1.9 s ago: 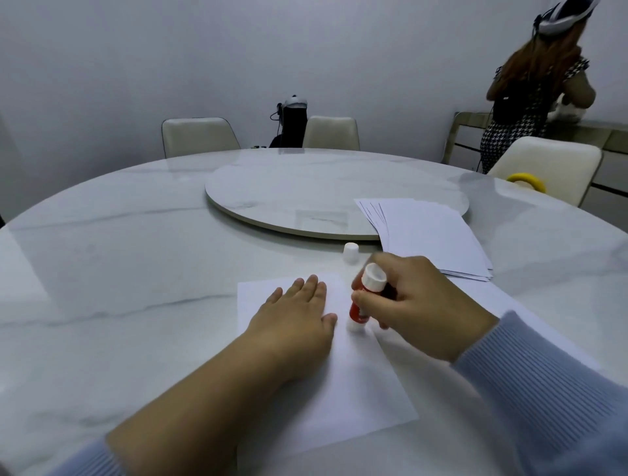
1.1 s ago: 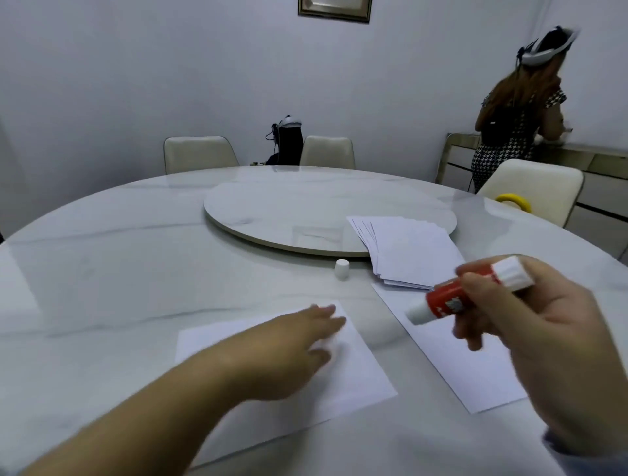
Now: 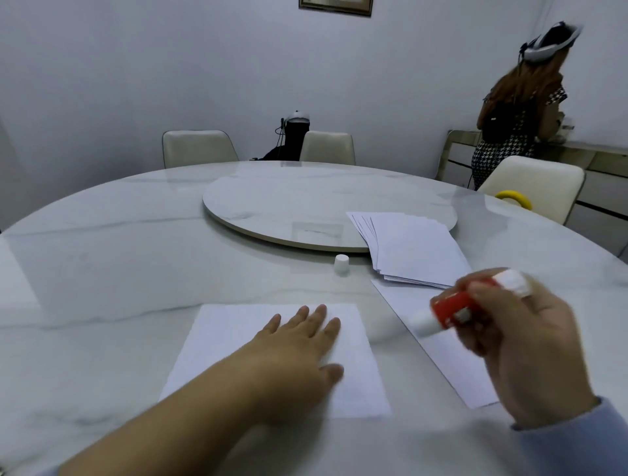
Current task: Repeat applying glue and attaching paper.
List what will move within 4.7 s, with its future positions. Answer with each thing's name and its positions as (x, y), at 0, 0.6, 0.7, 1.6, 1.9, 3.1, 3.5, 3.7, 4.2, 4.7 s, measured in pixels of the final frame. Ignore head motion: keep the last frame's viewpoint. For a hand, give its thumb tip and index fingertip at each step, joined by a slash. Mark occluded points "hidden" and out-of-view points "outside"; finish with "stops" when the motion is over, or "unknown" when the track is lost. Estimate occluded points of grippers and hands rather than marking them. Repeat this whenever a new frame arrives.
red and white glue stick: (467, 304) (331, 262) (322, 264) (409, 364) (467, 263) (364, 249) stops
white paper sheet: (278, 358) (294, 367) (294, 367) (294, 367) (296, 365) (295, 346) (309, 348) (312, 356) stops
white paper sheet: (453, 348) (453, 348) (453, 348) (453, 348) (453, 348) (453, 348) (479, 325) (455, 311) (352, 250) (314, 322)
left hand: (338, 361)/(347, 311) (323, 335)/(299, 287) (321, 335)/(299, 286) (324, 335)/(299, 287) (327, 325)/(285, 307) (323, 351)/(292, 290) (348, 352)/(300, 295) (341, 325)/(301, 280) (275, 263)/(226, 168) (243, 334)/(244, 314)
right hand: (460, 290)/(456, 303) (327, 256)/(328, 256) (317, 259)/(319, 258) (402, 354)/(400, 351) (476, 267)/(472, 256) (409, 275)/(425, 262) (524, 398)/(494, 369) unknown

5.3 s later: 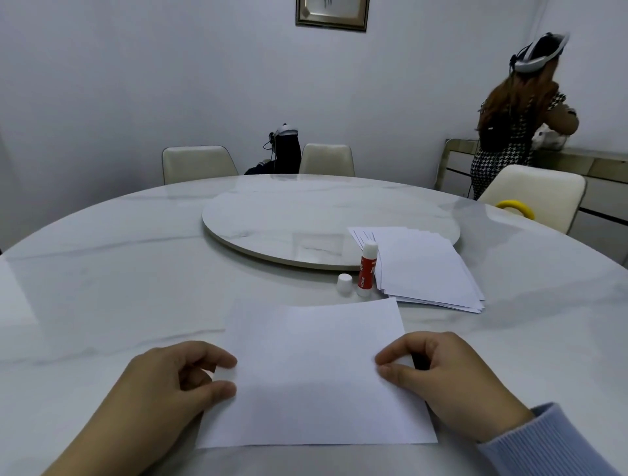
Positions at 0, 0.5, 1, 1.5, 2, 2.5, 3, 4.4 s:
white paper sheet: (316, 371) (316, 373) (317, 374) (314, 385) stops
left hand: (237, 390)/(243, 353) (237, 395)/(242, 358) (236, 404)/(241, 362) (236, 394)/(238, 385) (292, 357)/(286, 309) (294, 359)/(270, 307) (295, 363)/(264, 308) (318, 379)/(276, 312)
right hand: (372, 366)/(370, 357) (373, 368)/(372, 364) (374, 369)/(375, 369) (376, 360)/(386, 338) (316, 356)/(324, 313) (362, 352)/(366, 314) (376, 358)/(389, 317) (434, 320)/(441, 326)

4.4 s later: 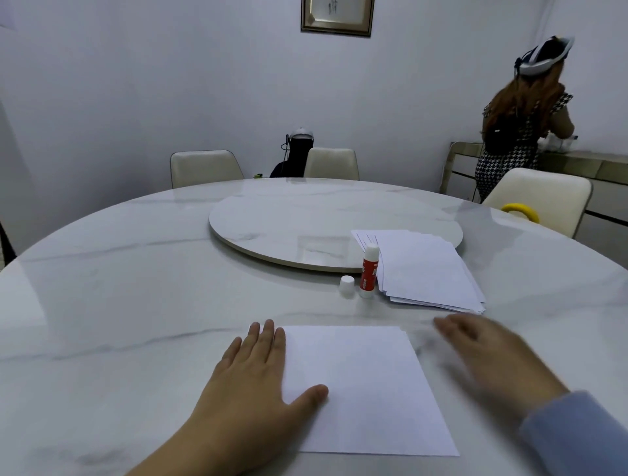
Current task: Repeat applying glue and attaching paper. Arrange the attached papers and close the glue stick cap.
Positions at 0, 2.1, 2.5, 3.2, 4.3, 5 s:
stack of white papers: (424, 268) (377, 300) (384, 298) (350, 297) (332, 322) (334, 325)
right hand: (433, 321)/(441, 327) (452, 237)/(412, 206) (425, 248)/(394, 226) (448, 314)/(468, 223) (405, 343)/(412, 353) (394, 343)/(394, 353)

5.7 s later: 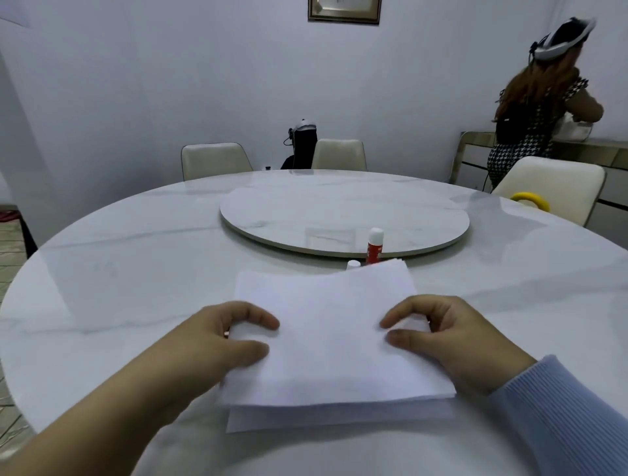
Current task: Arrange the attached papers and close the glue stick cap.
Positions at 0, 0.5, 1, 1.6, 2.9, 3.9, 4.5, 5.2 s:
red and white glue stick: (374, 252) (374, 252) (374, 252) (374, 253) (329, 265) (327, 270) (321, 261) (320, 264)
white glue stick cap: (353, 265) (353, 265) (353, 265) (353, 265) (353, 265) (353, 265) (353, 265) (352, 233)
stack of white papers: (332, 339) (340, 351) (345, 352) stops
left hand: (267, 345)/(282, 324) (282, 346)/(285, 331) (287, 326)/(287, 317) (290, 256)/(300, 251) (337, 261)/(344, 252) (337, 262)/(346, 258) (324, 251)/(335, 246) (320, 253)/(342, 253)
right hand: (382, 338)/(380, 329) (386, 352)/(382, 337) (395, 297)/(414, 304) (361, 264)/(367, 263) (319, 309)/(321, 269) (337, 296)/(342, 266) (342, 289)/(352, 259) (364, 236)/(365, 222)

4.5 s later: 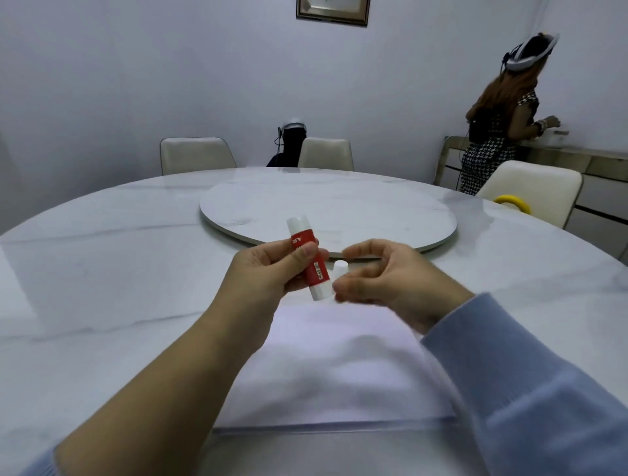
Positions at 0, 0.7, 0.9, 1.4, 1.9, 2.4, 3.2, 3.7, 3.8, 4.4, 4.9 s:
red and white glue stick: (310, 258) (307, 263) (322, 266) (323, 276) (322, 273) (326, 276) (328, 277) (321, 271) (322, 272) (321, 272) (324, 281)
white glue stick cap: (341, 269) (341, 230) (342, 217) (330, 235) (325, 232) (329, 235) (333, 234) (326, 228) (327, 228) (327, 232) (328, 239)
left hand: (313, 247)/(324, 242) (308, 251)/(331, 250) (317, 255)/(339, 256) (319, 264)/(344, 267) (320, 255)/(346, 260) (323, 259)/(348, 265) (324, 258)/(351, 266) (316, 255)/(345, 259) (315, 256)/(344, 259) (321, 256)/(345, 266) (324, 268)/(343, 277)
right hand: (332, 290)/(342, 257) (354, 234)/(355, 219) (342, 215)/(338, 197) (315, 235)/(326, 230) (331, 227)/(317, 218) (332, 239)/(322, 220) (331, 240)/(323, 219) (323, 240)/(314, 217) (322, 238)/(316, 218) (334, 232)/(319, 221) (330, 251)/(318, 226)

